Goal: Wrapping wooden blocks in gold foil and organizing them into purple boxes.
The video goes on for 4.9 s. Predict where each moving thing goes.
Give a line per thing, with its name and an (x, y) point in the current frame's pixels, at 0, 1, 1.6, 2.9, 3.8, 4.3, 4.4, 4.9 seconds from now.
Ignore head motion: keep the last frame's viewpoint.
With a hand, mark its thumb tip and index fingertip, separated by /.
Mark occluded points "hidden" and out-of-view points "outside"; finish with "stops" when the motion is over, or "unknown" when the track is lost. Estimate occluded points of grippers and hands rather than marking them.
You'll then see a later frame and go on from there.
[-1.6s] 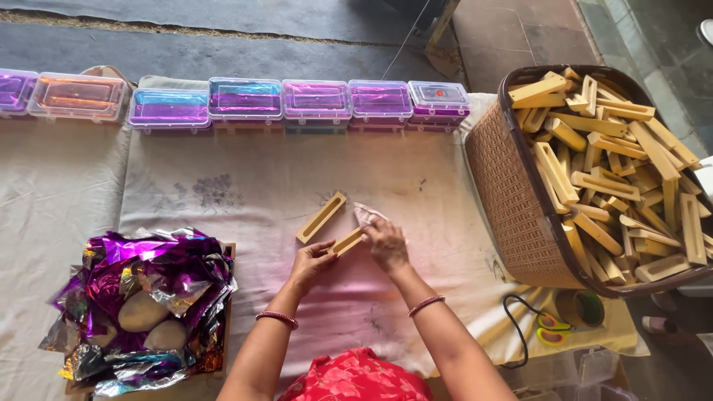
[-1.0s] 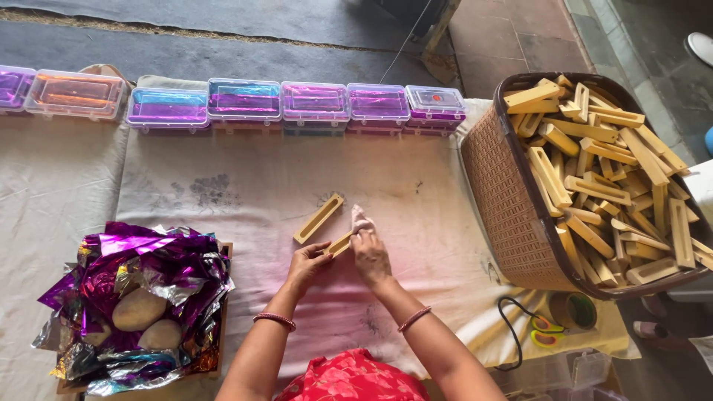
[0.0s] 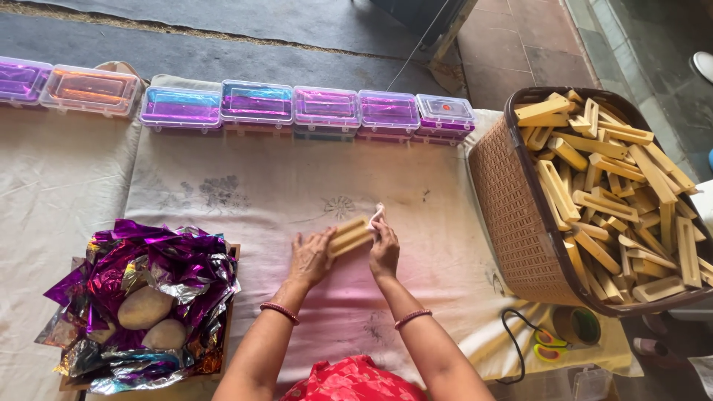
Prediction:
slotted wooden block: (345, 231) (368, 234) hidden (349, 240) (351, 238) (343, 246) stops
slotted wooden block: (351, 242) (377, 244) hidden (352, 251) (352, 250) (343, 255) (353, 253) (349, 253)
pale pink cloth: (377, 219) (341, 235) (352, 227) (381, 222) (377, 227) (367, 229) (384, 226) (382, 224)
left hand: (333, 255)/(332, 226) (328, 261)/(327, 220) (335, 265)/(326, 222) (342, 266)/(328, 221) (344, 265)/(331, 224) (335, 265)/(330, 224) stops
right hand: (371, 231)/(367, 227) (352, 261)/(334, 250) (352, 248)/(340, 239) (377, 244)/(369, 235) (378, 244)/(373, 243) (361, 253)/(353, 243) (381, 249)/(373, 233) (362, 254)/(370, 227)

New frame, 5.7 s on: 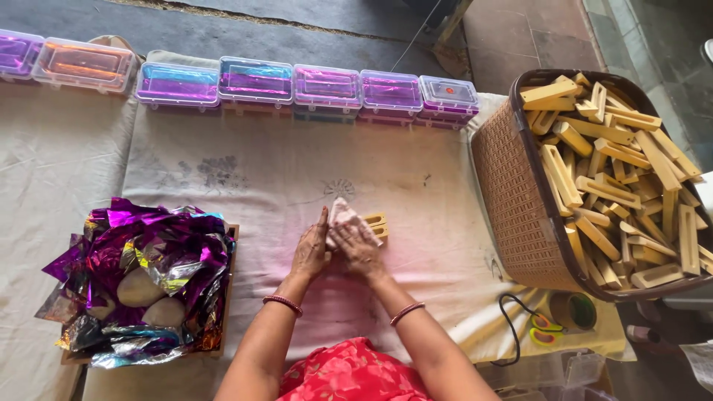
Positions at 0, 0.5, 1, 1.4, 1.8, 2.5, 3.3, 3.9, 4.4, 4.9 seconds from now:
slotted wooden block: (371, 219) (380, 218) (395, 227) (394, 241) (394, 241) (394, 241) (372, 236) (343, 220) (325, 210) (312, 230)
slotted wooden block: (378, 231) (386, 230) (398, 239) (422, 248) (433, 236) (366, 281) (305, 245) (305, 245) (305, 245) (305, 231)
pale pink cloth: (345, 219) (345, 217) (401, 216) (372, 231) (378, 223) (356, 214) (339, 239) (330, 263) (334, 293) (348, 272)
left hand: (326, 250)/(322, 207) (332, 256)/(321, 208) (330, 246)/(346, 235) (358, 255)/(361, 240) (363, 240)/(373, 244) (337, 225)/(347, 225) (316, 235)/(324, 220) (323, 222)/(338, 226) (317, 219)/(307, 205) (311, 247)/(296, 221)
right hand: (335, 248)/(331, 227) (328, 251)/(330, 224) (396, 233)/(395, 220) (377, 255)/(371, 241) (370, 242)/(373, 220) (350, 233)/(351, 225) (357, 252)/(347, 235) (339, 249)/(335, 234) (330, 272)/(326, 266) (352, 252)/(349, 247)

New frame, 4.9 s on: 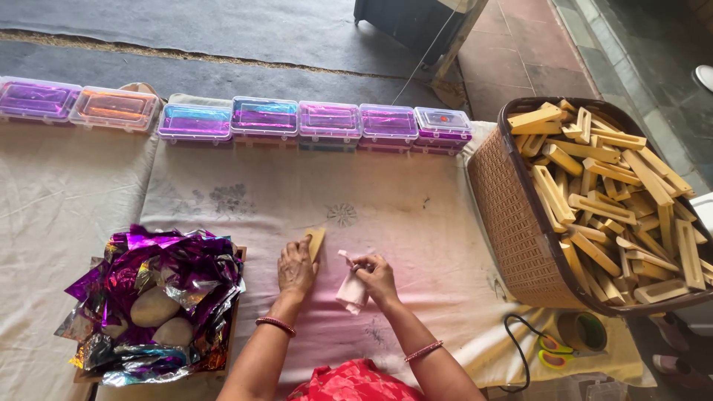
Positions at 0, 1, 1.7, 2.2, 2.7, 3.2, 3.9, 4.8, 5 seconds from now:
slotted wooden block: (315, 242) (336, 264) (360, 246) (354, 250) (377, 263) (342, 252) (353, 241) (356, 218) (360, 232)
slotted wooden block: (306, 238) (335, 252) (358, 236) (350, 241) (379, 257) (338, 241) (351, 240) (353, 221) (361, 233)
pale pink cloth: (353, 288) (360, 268) (336, 247) (383, 238) (403, 208) (349, 234) (354, 271) (359, 228) (386, 216)
left hand: (317, 264)/(303, 239) (315, 278)/(308, 254) (327, 271)/(321, 251) (336, 270)/(330, 245) (366, 254)/(376, 251) (326, 224)/(325, 221) (346, 228)/(341, 213) (338, 233)/(349, 223) (351, 248)/(362, 238)
right hand: (356, 269)/(354, 263) (367, 256)/(366, 247) (326, 269)/(332, 241) (386, 244)/(385, 233) (385, 220)/(403, 203) (346, 259)/(338, 255) (367, 233)/(353, 232) (337, 268)/(335, 241) (344, 235)/(349, 214)

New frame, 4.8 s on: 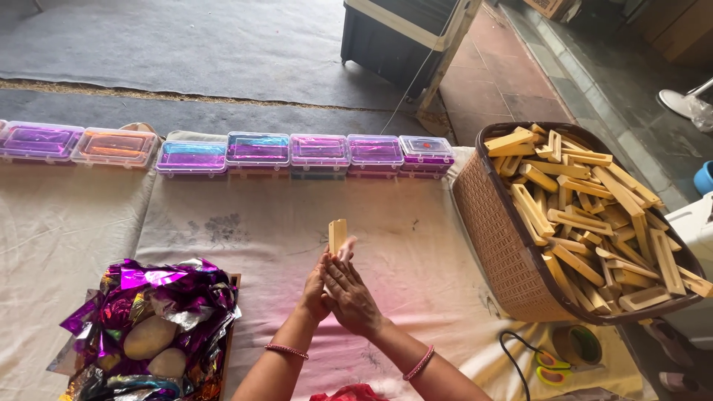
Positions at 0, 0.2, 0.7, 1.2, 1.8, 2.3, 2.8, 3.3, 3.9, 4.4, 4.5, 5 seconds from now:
slotted wooden block: (340, 237) (343, 249) (351, 282) (344, 317) (331, 326) (319, 326) (335, 289) (304, 305) (324, 286) (325, 283) (315, 288) (307, 291)
slotted wooden block: (333, 237) (337, 247) (348, 273) (340, 315) (323, 324) (313, 323) (333, 281) (300, 297) (323, 276) (324, 276) (313, 282) (306, 284)
pale pink cloth: (348, 250) (373, 236) (382, 276) (365, 254) (360, 252) (355, 252) (359, 289) (318, 266) (360, 265) (353, 256) (334, 263) (343, 259)
left hand: (328, 256)/(339, 246) (341, 270)/(352, 260) (333, 273)/(339, 269) (341, 270)/(349, 265) (331, 287)/(342, 287) (324, 284)/(337, 281) (324, 301)/(318, 282) (306, 312)/(299, 277) (312, 302)/(306, 270) (306, 299)/(309, 273) (304, 299)/(303, 267) (296, 301)/(289, 261)
right hand: (328, 290)/(325, 263) (334, 257)/(337, 236) (365, 261)/(366, 258) (346, 296)/(340, 266) (330, 275)/(329, 254) (322, 269)/(325, 261) (346, 272)/(345, 269) (317, 298)/(305, 277) (339, 286)/(345, 258) (344, 279)/(340, 269) (325, 281)/(318, 267) (316, 287)/(325, 258)

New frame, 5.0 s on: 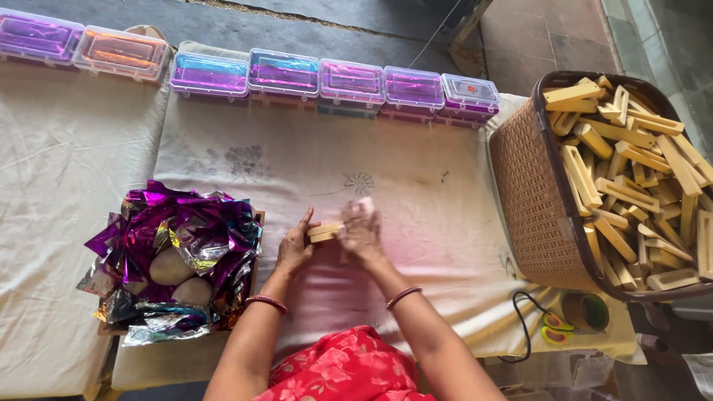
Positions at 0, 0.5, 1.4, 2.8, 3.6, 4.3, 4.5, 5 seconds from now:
slotted wooden block: (324, 236) (341, 231) (354, 223) hidden (362, 266) (341, 205) (339, 220) (362, 188)
slotted wooden block: (324, 229) (340, 223) (354, 216) hidden (354, 263) (335, 202) (334, 218) (355, 187)
pale pink cloth: (363, 208) (377, 229) (319, 215) (392, 195) (380, 200) (354, 235) (354, 246) (363, 225)
left hand: (312, 245)/(310, 204) (318, 243)/(314, 210) (314, 233)/(311, 204) (358, 221)/(369, 217) (362, 219)/(370, 214) (341, 204)/(333, 187) (323, 198)/(305, 184) (347, 209)/(361, 206)
right hand: (333, 233)/(344, 205) (369, 225)/(367, 205) (325, 238)/(324, 215) (381, 203)/(388, 185) (372, 214)/(390, 187) (353, 235)/(351, 220) (361, 242)/(357, 244) (351, 249)/(361, 217)

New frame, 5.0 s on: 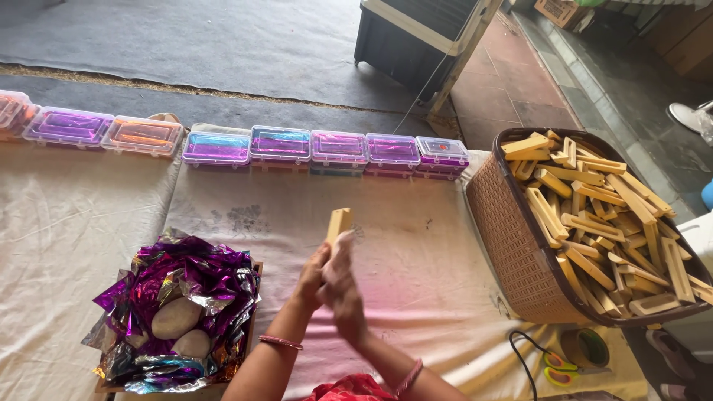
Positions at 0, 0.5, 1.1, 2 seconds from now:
slotted wooden block: (341, 226) (351, 242) (363, 262) (354, 267)
slotted wooden block: (334, 226) (345, 240) (359, 257) (351, 260)
pale pink cloth: (340, 256) (360, 237) (379, 250) (374, 232)
left hand: (328, 246)/(342, 243) (341, 251)/(356, 249) (353, 258)/(365, 254) (342, 262)/(350, 253)
right hand: (330, 280)/(338, 249) (350, 246)/(369, 223) (376, 236)/(360, 235) (384, 239)/(381, 224)

